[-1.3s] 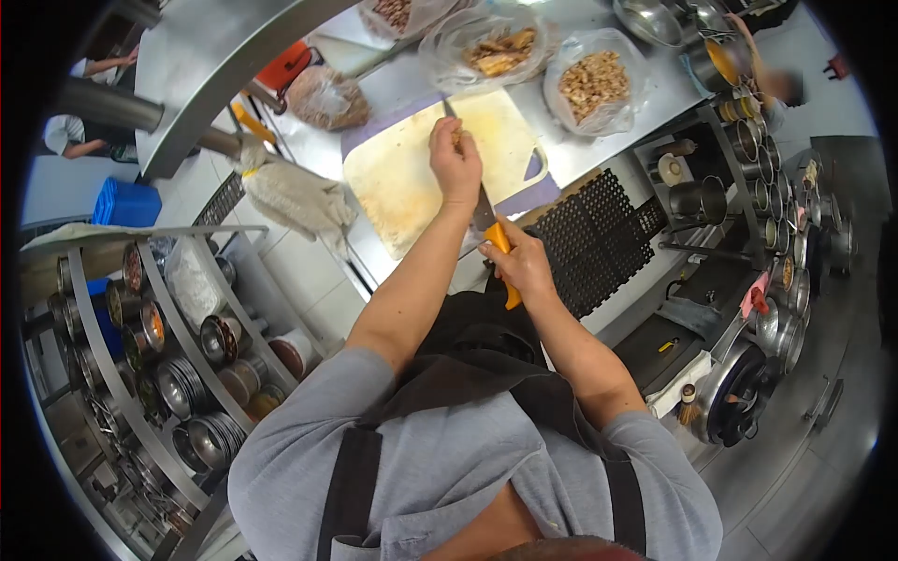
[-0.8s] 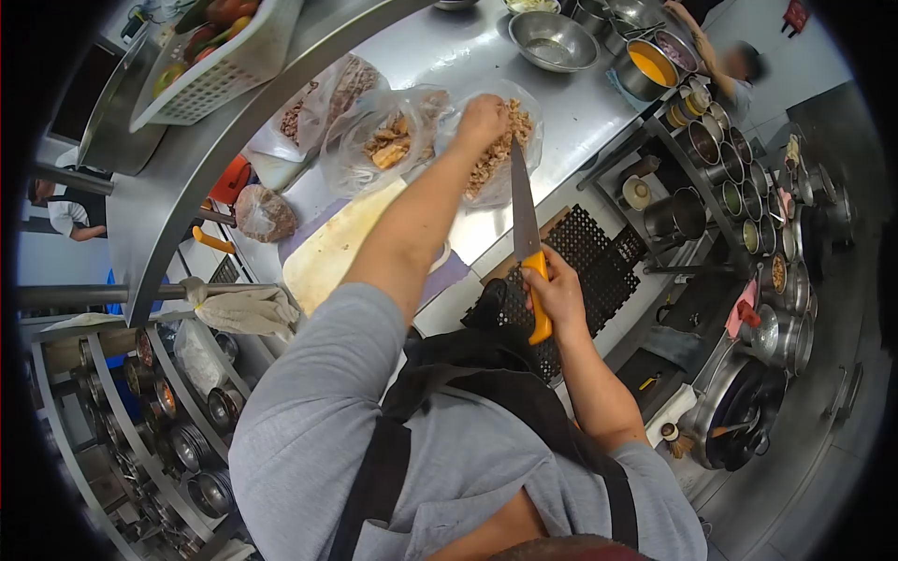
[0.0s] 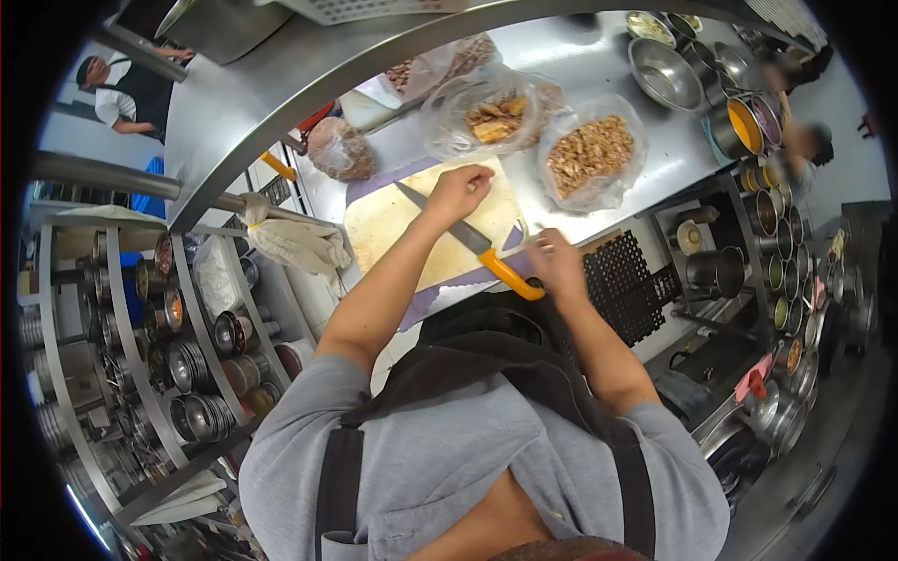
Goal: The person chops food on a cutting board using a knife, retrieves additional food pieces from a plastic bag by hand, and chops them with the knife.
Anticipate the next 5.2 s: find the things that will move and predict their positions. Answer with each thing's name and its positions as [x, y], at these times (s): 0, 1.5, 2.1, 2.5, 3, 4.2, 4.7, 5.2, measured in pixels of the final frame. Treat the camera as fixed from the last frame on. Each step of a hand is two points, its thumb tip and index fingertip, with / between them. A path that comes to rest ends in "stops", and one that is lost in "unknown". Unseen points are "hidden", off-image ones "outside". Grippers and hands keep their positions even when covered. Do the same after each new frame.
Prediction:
large knife with orange handle: [469, 237] [469, 237] [463, 238] [464, 243] [477, 242] hidden [480, 244] [463, 256]
piece of browned cooked meat: hidden [493, 95] [433, 227] [427, 246] [435, 242] [453, 231] [434, 232] [432, 235]
left hand: [487, 180]/[489, 170] [489, 96]/[484, 91] [417, 229]/[424, 217] [412, 249]/[414, 235] [416, 243]/[418, 229] [436, 232]/[440, 222] [423, 232]/[422, 229] [416, 240]/[417, 233]
right hand: [529, 243]/[540, 223] [562, 261]/[558, 274] [493, 277]/[495, 247] [490, 283]/[494, 262] [491, 273]/[506, 268] unknown

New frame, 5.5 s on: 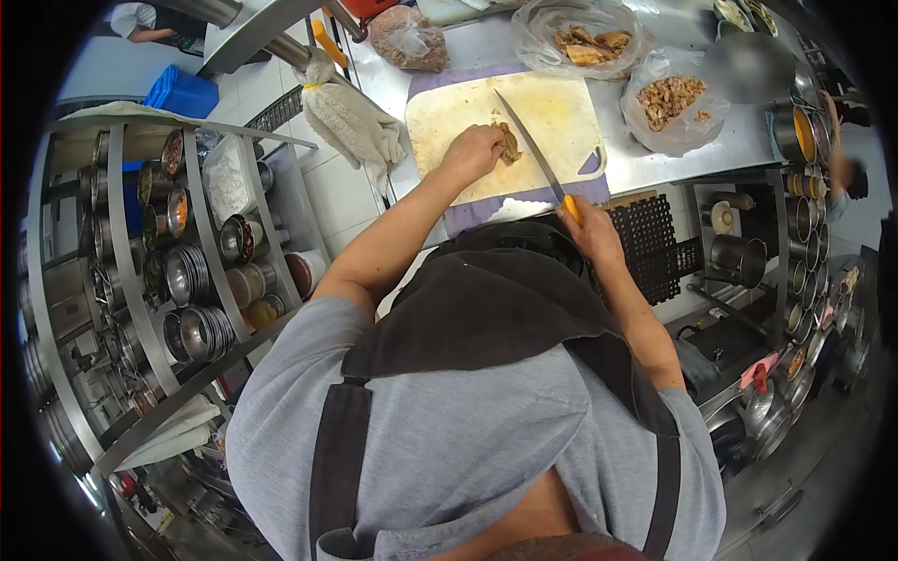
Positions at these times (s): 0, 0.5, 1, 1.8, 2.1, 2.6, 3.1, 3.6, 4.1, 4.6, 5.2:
large knife with orange handle: [544, 168] [544, 167] [546, 167] [549, 169] [550, 170] [554, 166] [557, 164] [583, 158] [556, 161] [544, 163] [557, 160]
piece of browned cooked meat: [507, 143] [506, 146] [500, 144] [500, 144] [498, 144] [536, 163] [543, 163] [540, 142] [545, 148] [532, 158] [540, 148]
thin bone sliver: hidden hidden [489, 126] outside hidden hidden hidden hidden hidden hidden hidden
left hand: [499, 144]/[498, 140] [493, 156]/[494, 149] [485, 122]/[481, 118] outside [490, 135]/[511, 122] [528, 157]/[529, 142] [539, 153]/[540, 147] [536, 139]/[528, 134] [541, 146]/[532, 139] [481, 113]/[477, 110] [536, 139]/[539, 136]
right hand: [560, 206]/[571, 197] [560, 207]/[571, 196] [562, 207]/[572, 195] [565, 214]/[574, 196] [564, 209]/[573, 199] [566, 198]/[572, 189] [570, 193]/[572, 193] [592, 190]/[586, 196] [568, 188]/[573, 185] [558, 188]/[562, 187] [577, 183]/[578, 186]

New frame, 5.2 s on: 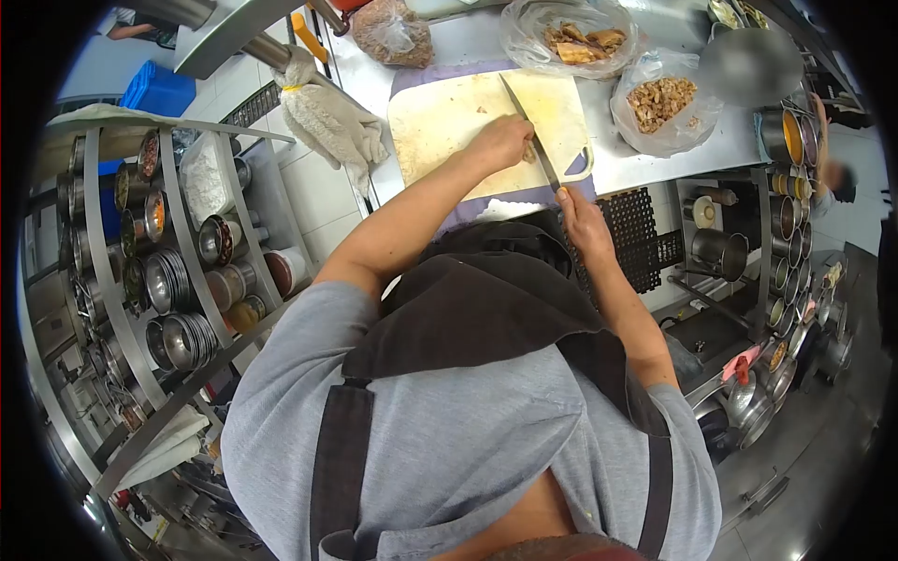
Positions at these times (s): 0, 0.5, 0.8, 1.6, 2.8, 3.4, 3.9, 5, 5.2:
large knife with orange handle: [544, 161] [542, 158] [541, 157] [525, 139] [528, 148] [533, 150] [542, 174] [532, 147] [541, 146]
left hand: [523, 139]/[526, 136] [504, 133]/[502, 131] [511, 135]/[510, 131] [508, 126]/[509, 124] [539, 88]/[526, 90] [541, 88]/[527, 90] [555, 115]/[539, 117] [526, 151]/[524, 151] [511, 130]/[514, 124]
right hand: [565, 186]/[565, 187] [560, 186]/[561, 185] [559, 183]/[559, 183] [540, 163]/[543, 164] [544, 170]/[551, 168] [550, 187]/[552, 169] [562, 215]/[565, 196] [547, 178]/[553, 164] [549, 181]/[557, 169]

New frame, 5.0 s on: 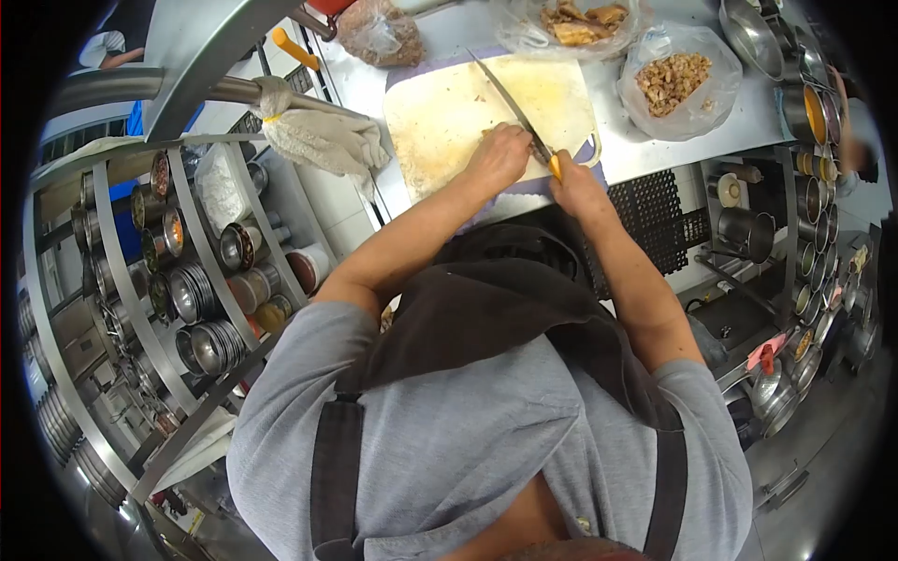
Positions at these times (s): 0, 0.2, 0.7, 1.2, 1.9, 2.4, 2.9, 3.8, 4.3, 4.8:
large knife with orange handle: [536, 139] [544, 138] [542, 153] [539, 159] [525, 149] [525, 155] [517, 147] [508, 142] [501, 147] [538, 138]
piece of browned cooked meat: [536, 151] [536, 151] [514, 157] [525, 155] [525, 156] [528, 158] [520, 154] stops
left hand: [528, 144]/[527, 144] [510, 124]/[513, 117] [508, 153]/[501, 138] [505, 149]/[509, 139] [507, 148]/[509, 141] [507, 149]/[508, 142] [502, 151]/[500, 141] [490, 153]/[493, 142] [494, 151]/[492, 149] [497, 145]/[507, 130]
right hand: [554, 171]/[560, 155] [554, 175]/[563, 161] [558, 182]/[563, 187] [561, 189]/[564, 192] [538, 166]/[543, 166] [541, 177]/[546, 177] [538, 168]/[545, 171] [529, 165]/[536, 162] [522, 169]/[530, 168] [560, 179]/[565, 178]

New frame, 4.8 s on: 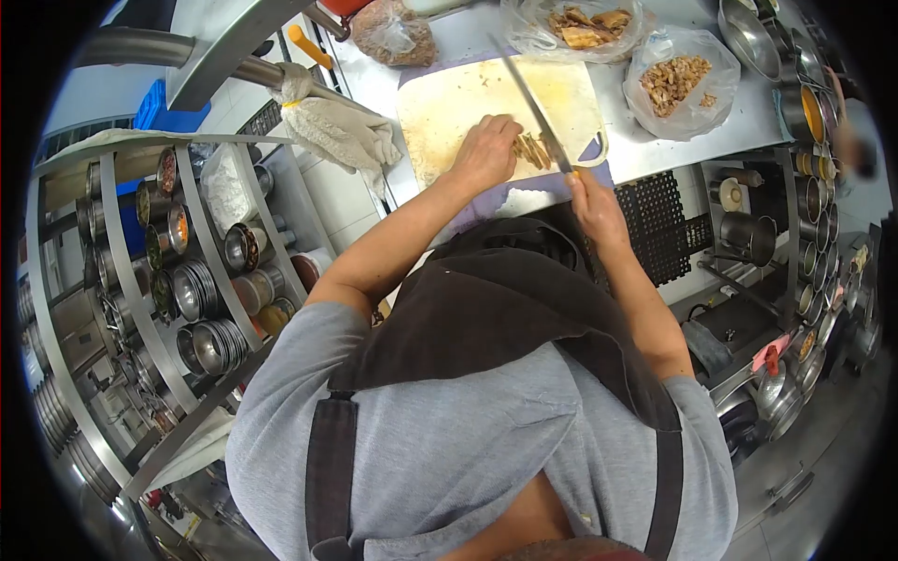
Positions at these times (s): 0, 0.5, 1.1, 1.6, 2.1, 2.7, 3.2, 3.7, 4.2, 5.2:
large knife with orange handle: [549, 136] [577, 164] [563, 150] [550, 139] [549, 136] [540, 117] [544, 135] [535, 113] [549, 135] [557, 140]
left hand: [509, 142]/[519, 128] [530, 161]/[545, 148] [539, 135]/[530, 119] [533, 138]/[533, 127] [529, 133]/[533, 124] [532, 136]/[535, 122] [528, 132]/[526, 125] [519, 112]/[519, 108] [538, 101]/[532, 99] [579, 90]/[561, 92]
right hand: [570, 175]/[574, 175] [592, 199]/[594, 200] [583, 180]/[583, 183] [567, 160]/[568, 164] [561, 153]/[566, 157] [553, 128]/[557, 133] [563, 155]/[571, 159] [548, 132]/[555, 137] [562, 157]/[572, 157] [573, 174]/[577, 158]

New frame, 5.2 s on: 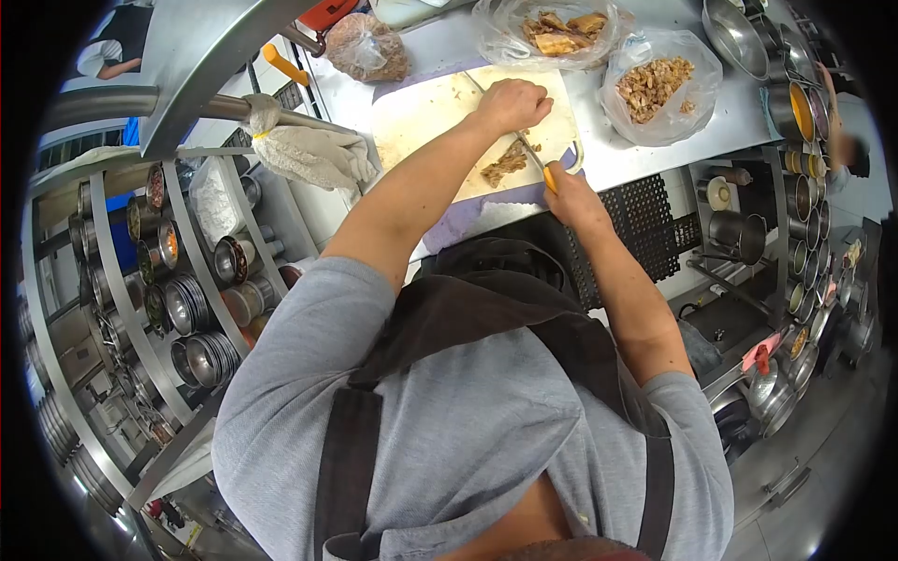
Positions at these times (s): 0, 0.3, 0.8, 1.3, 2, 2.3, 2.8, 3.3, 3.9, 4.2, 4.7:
large knife with orange handle: [530, 151] [531, 156] [531, 147] [521, 134] [524, 127] [514, 129] [515, 115] [510, 128] [514, 105] [510, 121] [511, 126]
left hand: [552, 99]/[535, 102] [551, 106]/[534, 110] [528, 101]/[525, 100] [511, 127]/[506, 126] [505, 143]/[505, 138] [503, 144]/[503, 140] [503, 145]/[502, 144] [504, 138]/[503, 138] stops
right hand: [548, 186]/[552, 169] [547, 194]/[551, 179] [546, 186]/[551, 169] [537, 169]/[543, 153] [533, 153]/[545, 149] [526, 141]/[533, 139] [528, 142]/[535, 144] [524, 148]/[534, 155] [526, 132]/[532, 134] [525, 139]/[534, 142] [526, 140]/[534, 143]

